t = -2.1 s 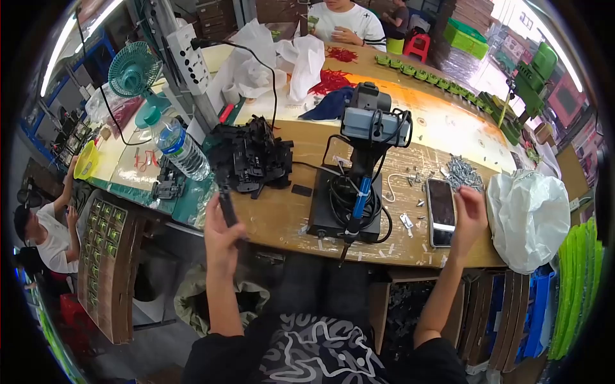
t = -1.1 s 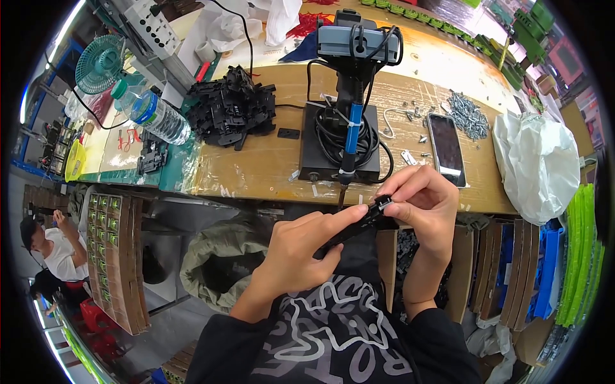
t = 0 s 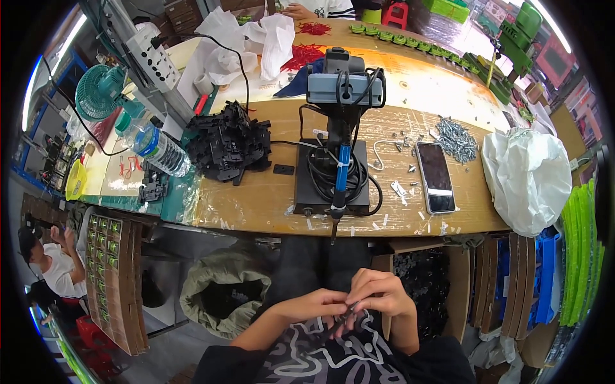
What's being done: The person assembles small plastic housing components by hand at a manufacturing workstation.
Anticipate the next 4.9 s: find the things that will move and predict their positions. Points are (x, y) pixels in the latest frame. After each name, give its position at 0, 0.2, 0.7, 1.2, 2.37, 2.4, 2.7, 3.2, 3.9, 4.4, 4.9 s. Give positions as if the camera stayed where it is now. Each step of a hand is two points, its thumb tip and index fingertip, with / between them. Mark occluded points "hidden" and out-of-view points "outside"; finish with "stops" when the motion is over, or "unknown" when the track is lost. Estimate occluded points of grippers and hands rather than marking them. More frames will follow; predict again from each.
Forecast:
black plastic housing: (338, 315) (315, 325) (319, 289) (328, 277) stops
left hand: (346, 310)/(360, 307) (333, 300)/(348, 305) (314, 267)/(314, 264) (323, 252)/(324, 250) (326, 250)/(327, 248) (326, 250)/(327, 248) (325, 248)/(326, 245) stops
right hand: (356, 311)/(353, 301) (348, 307)/(344, 299) (328, 292)/(323, 284) (334, 279)/(332, 271) stops

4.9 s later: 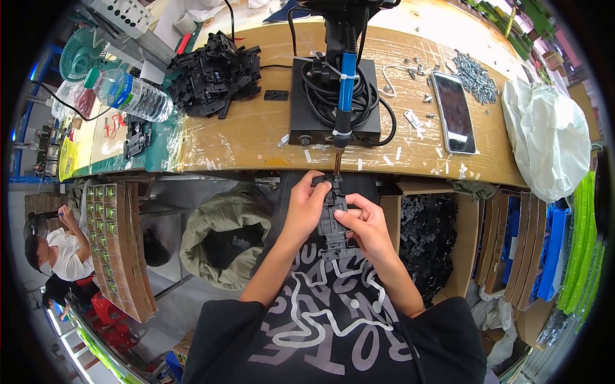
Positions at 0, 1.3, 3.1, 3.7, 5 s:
left hand: (327, 182)/(328, 178) (325, 197)/(331, 195) (322, 193)/(331, 192) (322, 190)/(323, 190) (326, 184)/(327, 190)
right hand: (339, 212)/(337, 207) (336, 224)/(335, 216) (332, 214)/(330, 211) (333, 213)/(327, 208) (336, 209)/(330, 205)

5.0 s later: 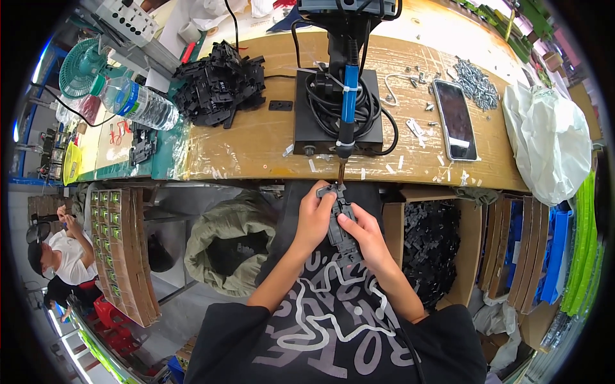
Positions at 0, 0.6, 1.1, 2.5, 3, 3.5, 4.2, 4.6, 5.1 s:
black plastic housing: (341, 223) (407, 230) hidden hidden hidden hidden hidden hidden hidden
black plastic housing: hidden hidden hidden (215, 105) (216, 120) (218, 141) (237, 159) (346, 218) (367, 223)
left hand: (332, 193)/(333, 198) (289, 210)/(299, 214) (250, 184)/(258, 187) (222, 98)/(218, 91) (181, 124)/(185, 116) (186, 126)/(199, 124) (227, 143)/(217, 132) (354, 225)/(343, 210) (370, 227)/(370, 209)
right hand: (342, 217)/(335, 213) (411, 224)/(408, 229) (467, 234)/(467, 230) (482, 107)/(482, 104) (488, 101)/(488, 94) (491, 104)/(490, 98) (498, 132)/(502, 127) (391, 211)/(402, 203) (394, 209)/(398, 198)

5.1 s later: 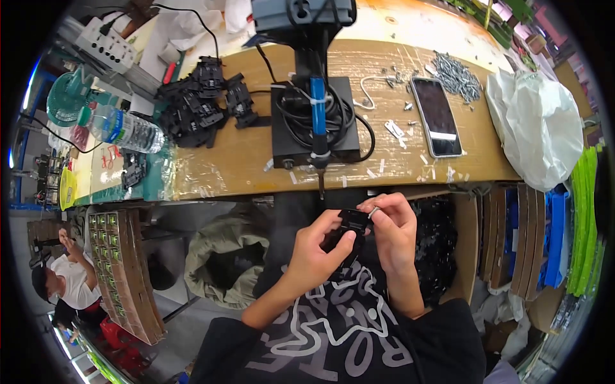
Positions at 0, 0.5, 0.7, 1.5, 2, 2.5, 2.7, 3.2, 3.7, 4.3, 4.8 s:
black plastic housing: (350, 230) (360, 236) (358, 237) (351, 240) (354, 240) (338, 269) (341, 258) (336, 250) (335, 254) (332, 259) (331, 257)
small metal pin: (372, 212) (378, 216) (368, 215) (367, 223) (368, 223) (374, 233) (368, 236) (358, 235) (352, 238) (350, 240) (348, 242)
left hand: (353, 234)/(353, 216) (369, 244)/(363, 232) (367, 244)/(360, 231) (362, 244)/(357, 227) (365, 242)/(362, 225) (351, 243)/(350, 252) (356, 242)/(357, 241) (354, 240)/(354, 237) (350, 244)/(349, 238) (343, 250)/(341, 247) (345, 247)/(343, 244)
right hand: (375, 215)/(379, 204) (384, 220)/(389, 213) (379, 220)/(377, 212) (375, 223)/(378, 195) (377, 224)/(379, 192) (378, 235)/(388, 224) (374, 237)/(382, 230) (364, 239)/(368, 236) (359, 244)/(359, 236) (353, 251)/(351, 244) (354, 250)/(355, 240)

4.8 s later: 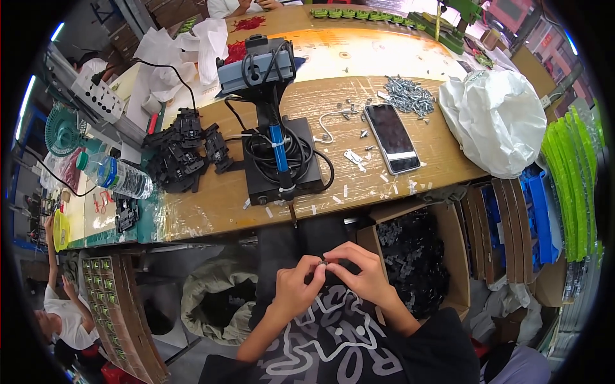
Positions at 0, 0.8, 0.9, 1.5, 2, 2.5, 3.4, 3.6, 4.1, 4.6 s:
black plastic housing: (310, 277) (199, 231) (196, 220) (198, 217) (192, 223) (194, 221) (276, 251) (297, 246) (300, 250) (309, 264)
small metal pin: hidden hidden hidden hidden hidden (368, 141) (351, 172) (313, 215) (311, 232) (321, 247)
left hand: (322, 267)/(320, 264) (171, 218)/(181, 211) (176, 208)/(181, 202) (183, 206)/(183, 198) (179, 208)/(180, 202) (179, 204)/(182, 201) (280, 241)/(276, 224) (299, 242)/(291, 228) (314, 253)/(305, 237) (317, 265)/(312, 250)

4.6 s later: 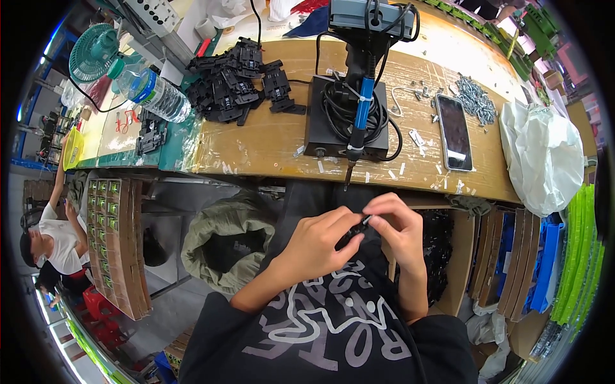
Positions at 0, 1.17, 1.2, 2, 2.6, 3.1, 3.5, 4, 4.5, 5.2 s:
black plastic housing: (351, 233) (332, 225) (331, 225) (337, 226) (335, 224) (336, 222) (338, 224) (335, 222) (336, 227) (355, 232)
left hand: (358, 236)/(358, 220) (330, 198)/(333, 199) (331, 197)/(334, 198) (337, 198)/(343, 199) (336, 197)/(337, 199) (338, 194)/(340, 196) (336, 195)/(342, 199) (337, 193)/(340, 196) (336, 198)/(341, 199) (330, 208)/(328, 208)
right hand: (370, 221)/(371, 216) (343, 233)/(343, 222) (344, 233)/(344, 222) (350, 233)/(350, 226) (346, 232)/(348, 225) (349, 229)/(349, 221) (351, 228)/(352, 223) (349, 226)/(350, 222) (349, 234)/(351, 228) (366, 229)/(370, 224)

